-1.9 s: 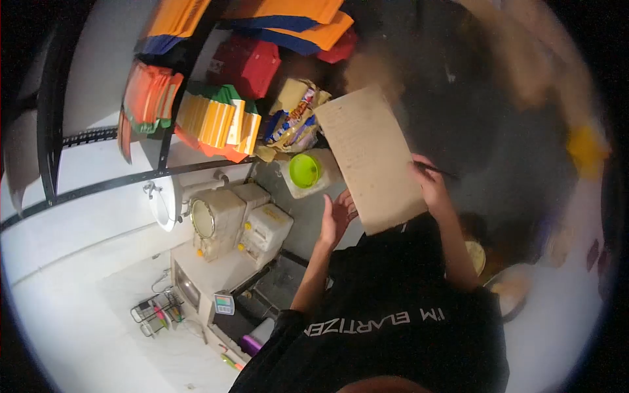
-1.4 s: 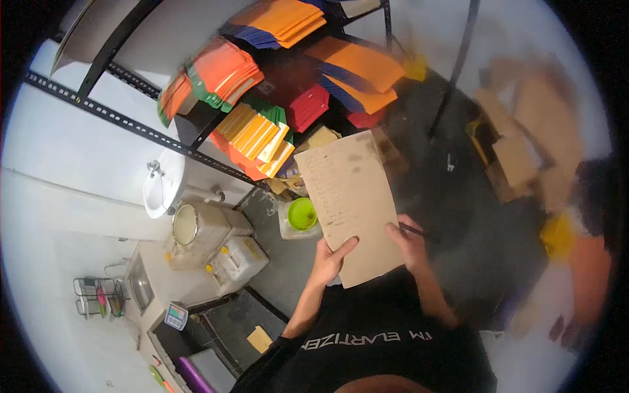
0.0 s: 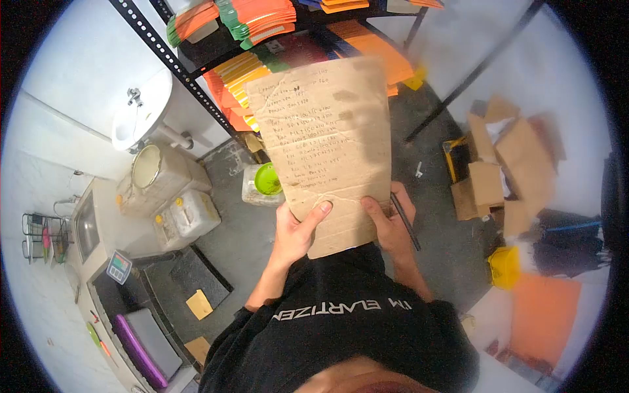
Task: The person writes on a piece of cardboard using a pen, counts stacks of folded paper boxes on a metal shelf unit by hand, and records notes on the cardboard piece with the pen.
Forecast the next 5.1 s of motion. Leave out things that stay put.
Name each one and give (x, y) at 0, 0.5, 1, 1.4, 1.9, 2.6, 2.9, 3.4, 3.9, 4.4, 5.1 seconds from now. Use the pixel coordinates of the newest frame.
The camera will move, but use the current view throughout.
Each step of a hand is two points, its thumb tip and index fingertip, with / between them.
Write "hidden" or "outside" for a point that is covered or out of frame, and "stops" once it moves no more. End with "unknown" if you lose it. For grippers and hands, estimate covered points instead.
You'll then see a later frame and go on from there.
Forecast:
brown cardboard sheet with handwritten notes: (326, 152) (344, 153) (340, 160) (329, 164) (328, 164) (322, 164) (321, 164) (292, 100) (287, 92) (297, 87) (286, 125)
black pen: (405, 221) (414, 221) (406, 224) (403, 222) (401, 222) (389, 207) (385, 206) (399, 184) (397, 197) (404, 193) (376, 191)
left hand: (325, 204)/(324, 189) (341, 201)/(339, 185) (318, 194)/(327, 186) (296, 195)/(317, 200) (294, 193)/(315, 189) (291, 186)/(311, 179) (292, 189)/(309, 181) (250, 141)/(272, 124) (244, 150)/(267, 130) (249, 147)/(273, 130) (247, 155)/(266, 139)
right hand: (363, 202)/(373, 187) (377, 200)/(385, 188) (377, 200)/(379, 194) (379, 193)/(374, 192) (377, 192)/(372, 192) (368, 188)/(364, 190) (360, 195)/(363, 185) (358, 173)/(362, 153) (355, 169)/(359, 152) (366, 169)/(367, 155) (345, 174)/(345, 161)

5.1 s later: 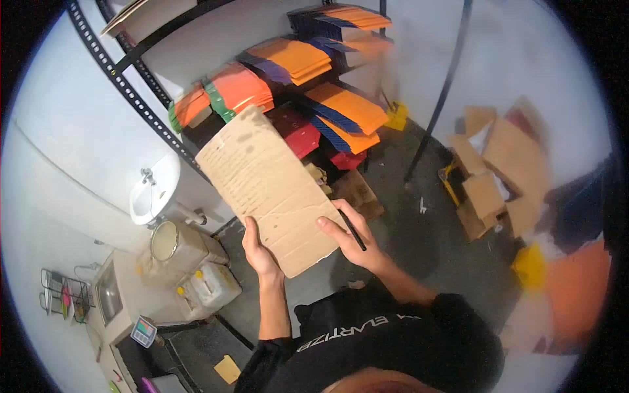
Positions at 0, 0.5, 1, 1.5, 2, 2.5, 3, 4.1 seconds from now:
brown cardboard sheet with handwritten notes: (272, 193) (276, 248) (313, 244) (329, 223) (321, 222) (312, 245) (325, 251) (381, 288)
black pen: (352, 229) (326, 259) (349, 270) (376, 263) (382, 266) (376, 267) (408, 243) hidden
left hand: (247, 219)/(261, 206) (259, 262)/(269, 253) (301, 247)/(307, 248) (315, 243)/(320, 238) (306, 247)/(311, 239) (281, 230)/(285, 223) (303, 229)/(298, 225) (381, 269)/(375, 269)
right hand: (322, 221)/(323, 211) (311, 255)/(312, 248) (339, 266)/(345, 263) (361, 257)/(367, 255) (357, 259)/(362, 256) (361, 263)/(361, 259) (391, 224)/(376, 226) (393, 286)/(399, 280)

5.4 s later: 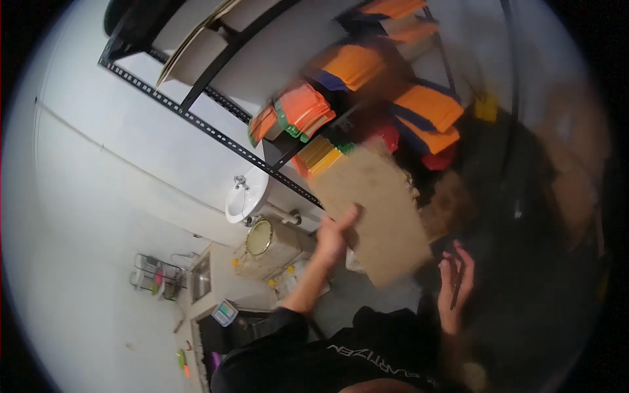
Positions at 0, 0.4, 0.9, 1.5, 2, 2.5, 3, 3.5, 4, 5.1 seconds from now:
brown cardboard sheet with handwritten notes: (375, 211) (233, 121) (304, 205) (339, 230) (334, 226) (324, 222) (323, 216) (326, 210) (328, 206) (376, 212)
black pen: (458, 285) (442, 282) (406, 289) (393, 252) (376, 264) (364, 251) (355, 244) (363, 230) (362, 226) (435, 242)
left hand: (355, 208)/(353, 200) (201, 109)/(211, 103) (262, 215)/(282, 192) (324, 251)/(336, 218) (318, 253)/(323, 223) (311, 249)/(315, 219) (310, 243)/(315, 214) (312, 238)/(314, 210) (313, 235)/(319, 208) (346, 210)/(353, 201)
right hand: (447, 264)/(456, 249) (429, 262)/(430, 247) (382, 279)/(382, 249) (359, 229)/(354, 219) (347, 237)/(331, 233) (338, 228)/(328, 221) (332, 224)/(325, 215) (336, 215)/(331, 205) (335, 208)/(334, 199) (412, 241)/(414, 230)

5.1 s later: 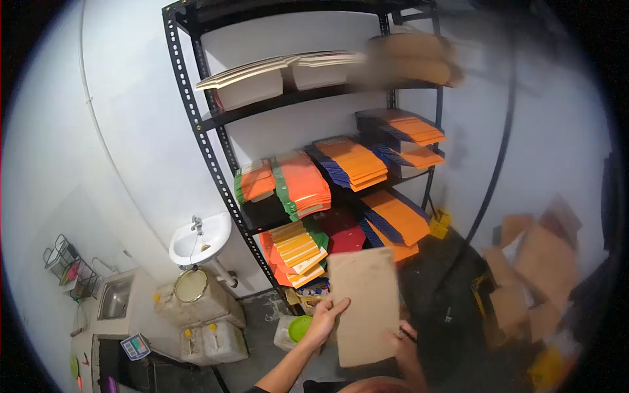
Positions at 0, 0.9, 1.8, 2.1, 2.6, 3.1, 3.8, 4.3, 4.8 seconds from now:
brown cardboard sheet with handwritten notes: (366, 307) (342, 125) (227, 174) (200, 257) (346, 93) (325, 314) (379, 367) (350, 358) (537, 321)
black pen: (408, 334) (392, 222) hidden hidden hidden hidden hidden (373, 383) (486, 370)
left hand: (347, 301)/(349, 294) (305, 357)/(306, 347) (192, 311)/(201, 307) (196, 305)/(205, 295) (213, 324)/(219, 318) (286, 345)/(289, 338) (373, 367)/(374, 363) (335, 358)/(340, 359) outside/(277, 392)
right hand: (389, 332)/(389, 324) (364, 198)/(379, 178) (225, 225)/(238, 220) (211, 272)/(216, 264) (338, 111)/(359, 106) (337, 349)/(345, 339) outside/(389, 391) (366, 378)/(369, 374) (502, 337)/(510, 335)

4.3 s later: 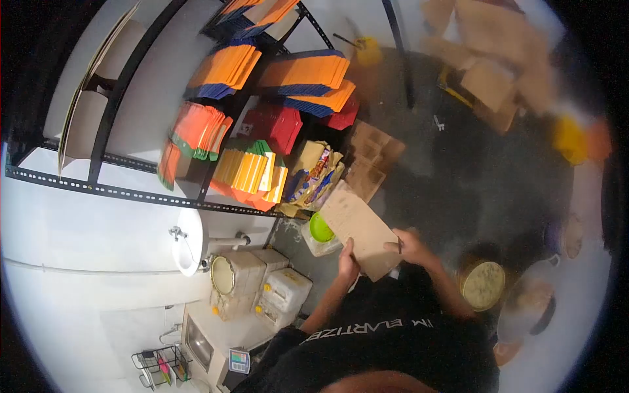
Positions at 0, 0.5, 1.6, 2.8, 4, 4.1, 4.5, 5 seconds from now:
brown cardboard sheet with handwritten notes: (361, 231) (532, 85) (396, 164) (341, 198) (328, 202) (328, 204) (357, 211) (431, 244)
black pen: (399, 244) (503, 182) hidden (419, 256) (405, 254) (405, 254) (401, 247) hidden
left hand: (350, 240)/(358, 236) (345, 304)/(341, 302) (335, 315)/(332, 314) (326, 222)/(326, 204) (316, 225)/(315, 209) (316, 227)/(316, 210) (347, 222)/(348, 221) (341, 303)/(340, 300)
right hand: (387, 243)/(388, 236) (494, 126)/(506, 118) (408, 197)/(412, 191) (393, 249)/(387, 239) (381, 247)/(380, 233) (381, 248)/(380, 234) (388, 240)/(387, 234) (433, 262)/(436, 254)

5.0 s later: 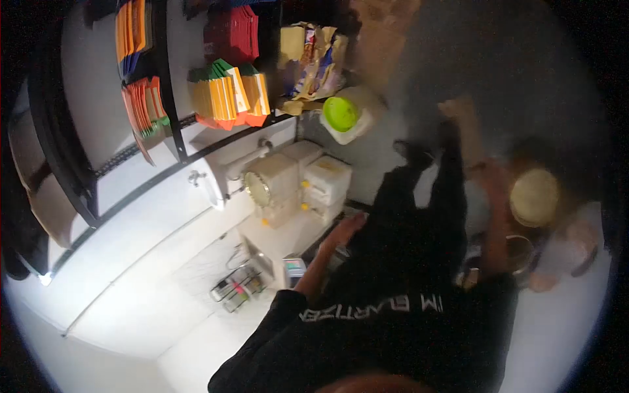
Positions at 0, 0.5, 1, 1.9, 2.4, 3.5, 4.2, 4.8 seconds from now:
brown cardboard sheet with handwritten notes: (470, 142) (461, 164) (482, 172) (294, 218) (296, 208) (294, 196) (298, 189) (298, 188)
left hand: (363, 218)/(363, 211) (316, 151)/(289, 134) (251, 100)/(230, 93) (286, 220)/(301, 213) (287, 216)/(296, 206) (286, 204)/(293, 196) (287, 196)/(297, 189) (288, 194)/(298, 189)
right hand: (473, 170)/(478, 158) (463, 200)/(466, 191) (484, 203)/(490, 195) (295, 223)/(296, 207) (263, 165)/(251, 155) (243, 105)/(222, 104) (231, 103)/(219, 104) (225, 102)/(213, 104)

